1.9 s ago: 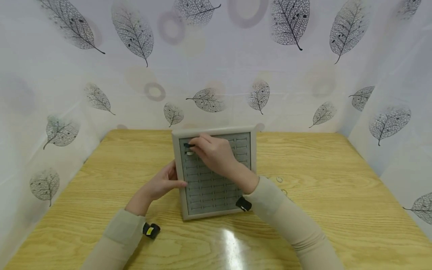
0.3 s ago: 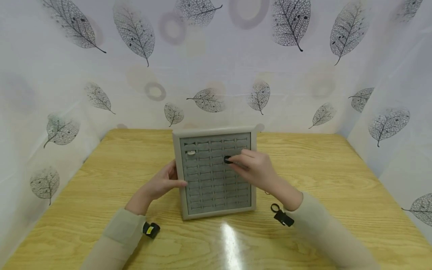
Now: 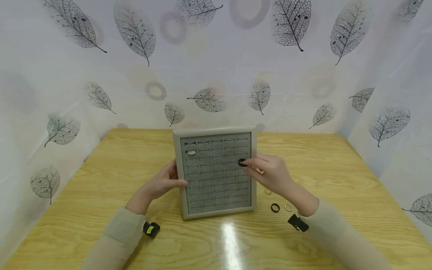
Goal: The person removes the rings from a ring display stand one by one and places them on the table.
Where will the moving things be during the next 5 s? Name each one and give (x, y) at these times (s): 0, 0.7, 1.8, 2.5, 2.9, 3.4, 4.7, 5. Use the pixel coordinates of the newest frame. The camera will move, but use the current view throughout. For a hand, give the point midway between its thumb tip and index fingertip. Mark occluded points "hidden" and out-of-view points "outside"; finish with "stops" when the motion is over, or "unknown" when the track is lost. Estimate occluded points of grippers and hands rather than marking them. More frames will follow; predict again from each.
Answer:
black ring: (242, 162) (268, 176) (277, 214) (279, 224) stops
right hand: (243, 167) (269, 181) (280, 220) (283, 230) (282, 230) (277, 216) (235, 179) (219, 173)

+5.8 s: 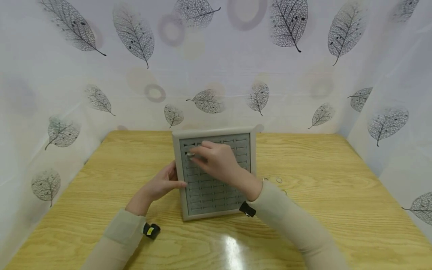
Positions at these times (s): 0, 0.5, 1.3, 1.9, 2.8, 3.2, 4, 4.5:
wide silver ring: (190, 154) (189, 154) (190, 156) (192, 157) (252, 172) (274, 186) (291, 216) (293, 223)
right hand: (190, 156) (188, 155) (189, 157) (193, 159) (252, 177) (275, 192) (291, 222) (295, 229)

